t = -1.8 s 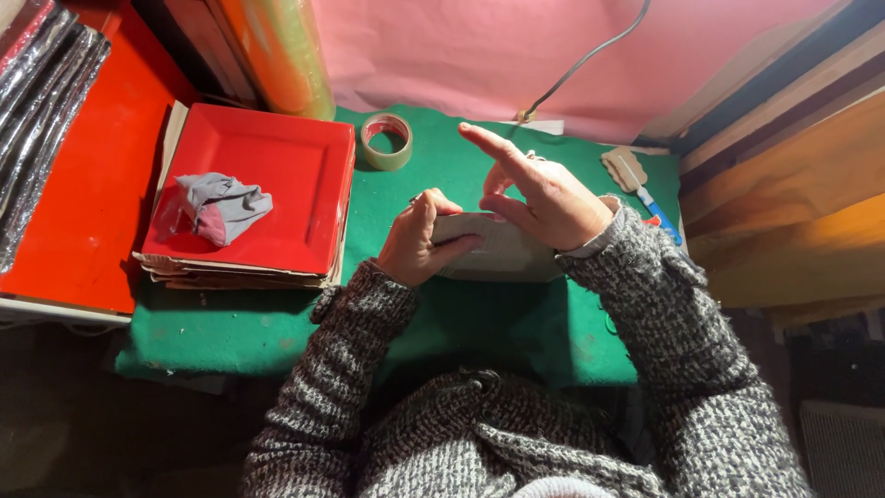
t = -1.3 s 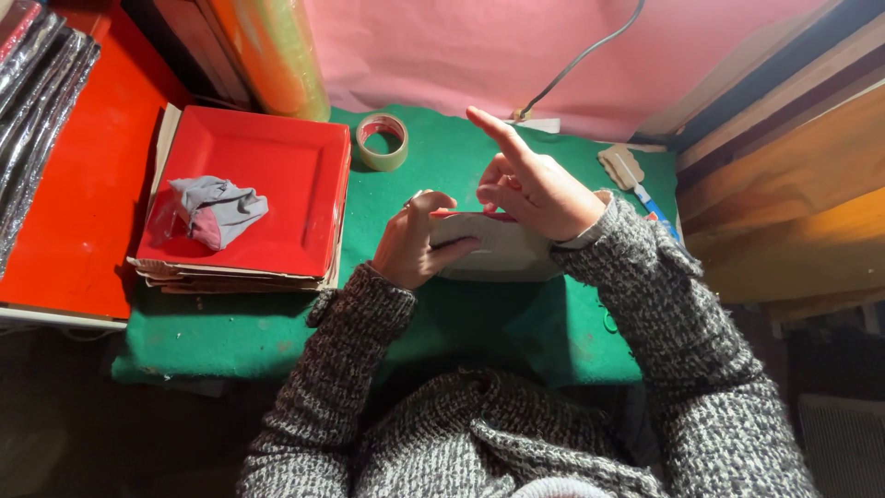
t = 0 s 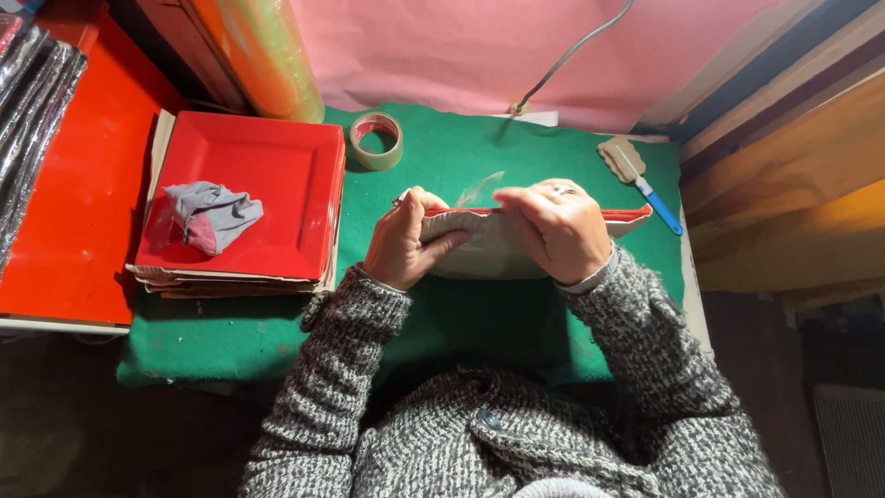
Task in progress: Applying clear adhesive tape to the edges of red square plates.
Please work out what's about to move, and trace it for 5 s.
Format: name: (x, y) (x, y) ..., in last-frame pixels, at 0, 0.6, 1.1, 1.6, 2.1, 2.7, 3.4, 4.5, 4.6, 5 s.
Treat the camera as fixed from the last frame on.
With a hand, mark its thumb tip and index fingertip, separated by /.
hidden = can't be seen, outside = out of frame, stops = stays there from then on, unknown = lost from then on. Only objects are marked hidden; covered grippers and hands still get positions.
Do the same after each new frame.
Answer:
red square plate with cardboard backing: (514, 243) (537, 239) (533, 241) (513, 240) (518, 238) (534, 230) (541, 229) (536, 249) (535, 253) (530, 294)
left hand: (466, 238)/(438, 206) (453, 237)/(441, 217) (447, 230)/(434, 220) (446, 240)/(438, 206) (455, 247)/(451, 220) (435, 239)/(435, 223) (432, 265)/(421, 259) (440, 263)/(450, 244) (434, 277)/(442, 258) (412, 311)/(429, 302)
right hand: (509, 213)/(499, 198) (475, 244)/(457, 225) (467, 241)/(452, 212) (455, 239)/(464, 218) (465, 256)/(485, 219) (396, 229)/(434, 217) (392, 225)/(436, 215) (636, 249)/(709, 177) (609, 277)/(654, 207) (607, 320)/(601, 306)

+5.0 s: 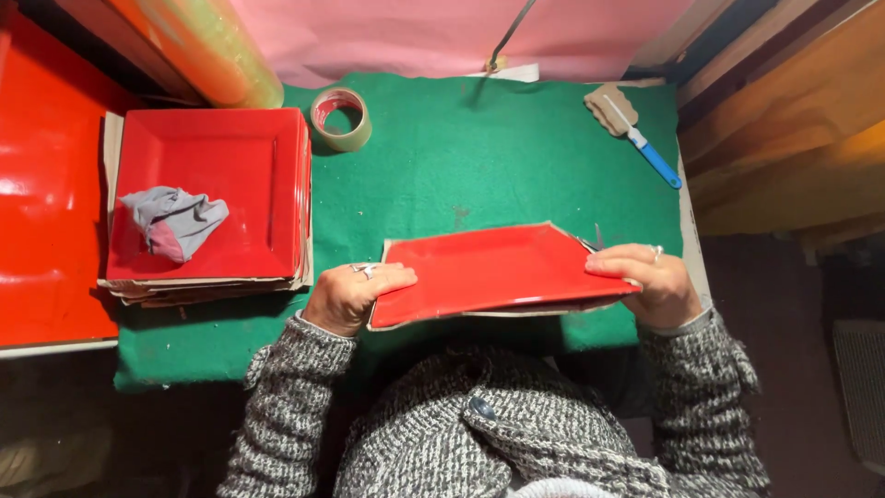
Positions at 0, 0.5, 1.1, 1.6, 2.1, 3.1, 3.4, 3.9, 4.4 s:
red square plate with cardboard backing: (495, 274) (444, 243) (432, 249) stops
roll of clear adhesive tape: (339, 119) (339, 119) (339, 119) (338, 123) (452, 227) (445, 279) stops
left hand: (391, 288)/(407, 277) (381, 267)/(394, 253) (362, 201)/(361, 189) (349, 140)/(351, 146) (434, 271)/(429, 256) (445, 280)/(442, 271) (445, 274)/(441, 267) (439, 270)/(429, 263) (439, 276)/(433, 271)
right hand: (598, 279)/(590, 264) (547, 274)/(535, 265) (555, 266)/(540, 254) (573, 272)/(560, 256) (497, 282)/(495, 242) (479, 308)/(469, 289) stops

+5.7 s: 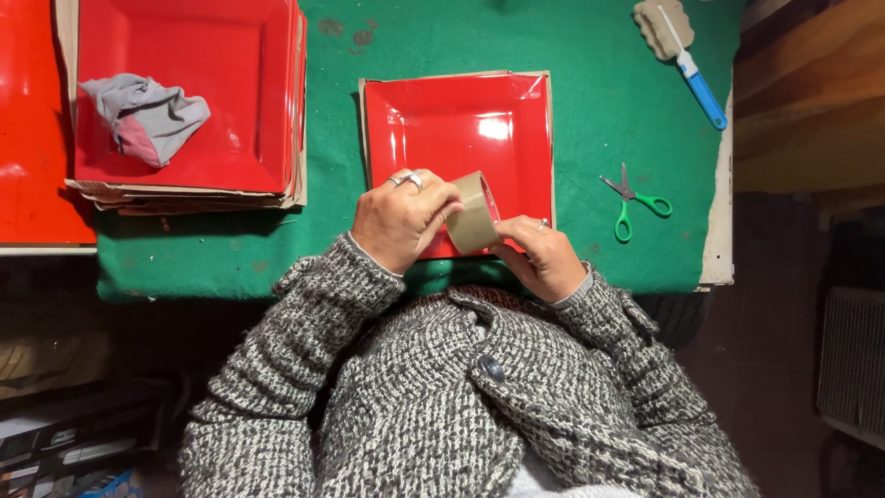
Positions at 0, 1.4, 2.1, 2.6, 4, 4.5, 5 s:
roll of clear adhesive tape: (473, 212) (474, 230) (468, 232) (470, 235) (433, 174) stops
green-handled scissors: (631, 198) (631, 198) (631, 198) (631, 198) (634, 219) (653, 213) (486, 169)
left hand: (460, 205)/(449, 197) (472, 221)/(453, 212) (449, 188)/(423, 180) (451, 172)/(423, 168) (444, 156)/(419, 146) (439, 156)/(413, 147) (434, 162)/(410, 150)
right hand: (496, 250)/(490, 230) (485, 264)/(483, 240) (479, 282)/(473, 251) (480, 283)/(468, 265) (627, 244)/(649, 212) (656, 237)/(676, 223) (511, 200)/(514, 151)

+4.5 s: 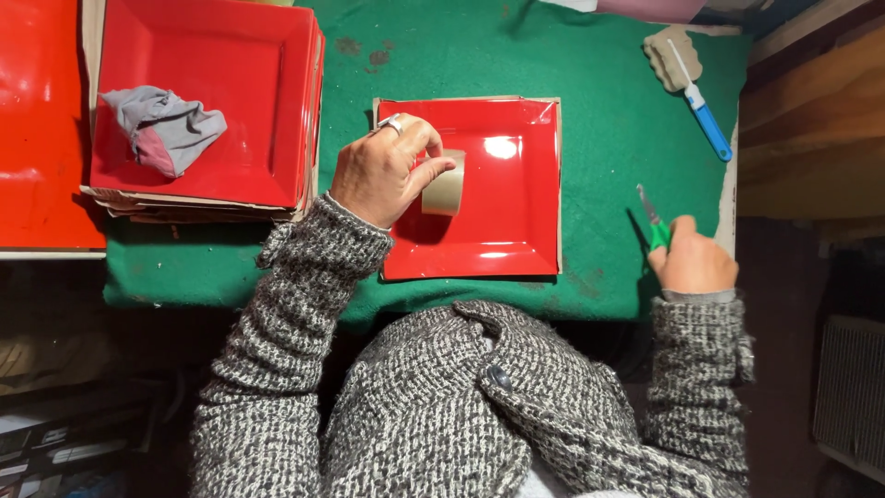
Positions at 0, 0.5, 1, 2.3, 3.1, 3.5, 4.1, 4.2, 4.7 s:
roll of clear adhesive tape: (442, 184) (441, 183) (433, 180) (439, 165) (426, 164) (411, 186) (426, 219) (423, 215) (427, 222)
green-handled scissors: (655, 227) (498, 177) (479, 174) (468, 87) (448, 49) (441, 53) stops
left hand: (453, 163)/(428, 153) (448, 169)/(425, 156) (406, 146)/(392, 146) (448, 238)/(437, 172) (401, 201)/(434, 190) (355, 186)/(405, 194) (375, 188)/(421, 165) (375, 193)/(419, 167) (407, 196)/(422, 171)
right hand: (657, 252)/(677, 239) (519, 210)/(524, 162) (509, 191)/(516, 167) (484, 110)/(490, 85) (457, 81)/(464, 69) (433, 123)/(416, 83) (450, 258)/(462, 197) (457, 244)/(471, 190) (459, 246)/(462, 205)

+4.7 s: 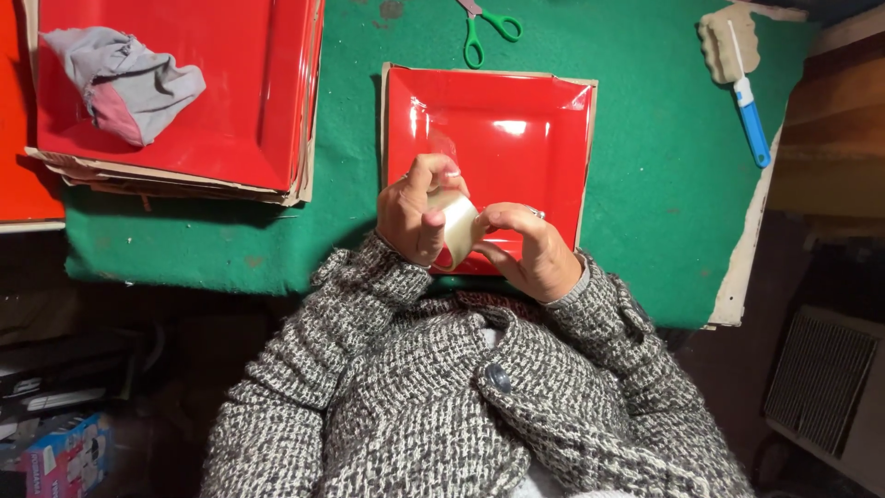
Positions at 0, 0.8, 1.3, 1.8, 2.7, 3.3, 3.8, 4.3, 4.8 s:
left hand: (441, 210)/(450, 168) (447, 210)/(448, 172) (438, 194)/(439, 170) (423, 178)/(429, 169) (417, 184)/(426, 171) (418, 175)/(431, 159) (434, 174)/(439, 163) (444, 163)/(442, 163) (439, 157)/(441, 160)
right hand: (481, 250)/(496, 216) (478, 254)/(490, 221) (478, 250)/(485, 207) (479, 248)/(483, 214) (477, 252)/(493, 219) (480, 256)/(471, 248) (469, 260)/(469, 256) (468, 250)/(464, 239) (469, 245)/(458, 236)

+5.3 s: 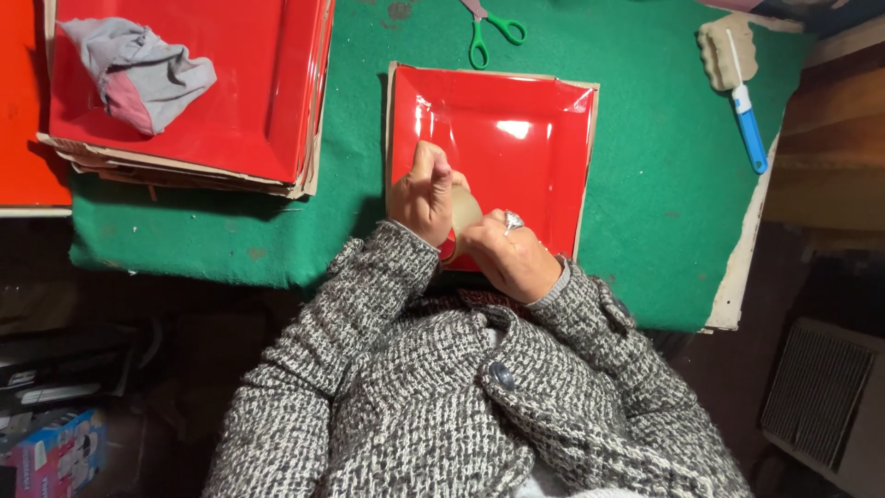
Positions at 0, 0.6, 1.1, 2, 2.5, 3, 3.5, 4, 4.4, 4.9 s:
roll of clear adhesive tape: (462, 220) (460, 220) (461, 223) (465, 220) (467, 217) (466, 216) (464, 217) (461, 219) (462, 232) (468, 239)
left hand: (444, 162)/(444, 164) (445, 165)/(446, 170) (448, 167)/(445, 171) (451, 165)/(449, 167) (458, 158)/(454, 162) (458, 157)/(453, 161) (458, 160)/(452, 162) (442, 217)/(429, 182) (437, 249)/(429, 189) (457, 252)/(437, 197)
right hand: (473, 251)/(468, 245) (472, 250)/(467, 241) (472, 252)/(471, 241) (476, 250)/(471, 243) (476, 243)/(476, 233) (479, 246)/(473, 236) (477, 244)/(476, 234) (490, 241)/(492, 218) (488, 260)/(489, 237) (493, 266)/(493, 254)

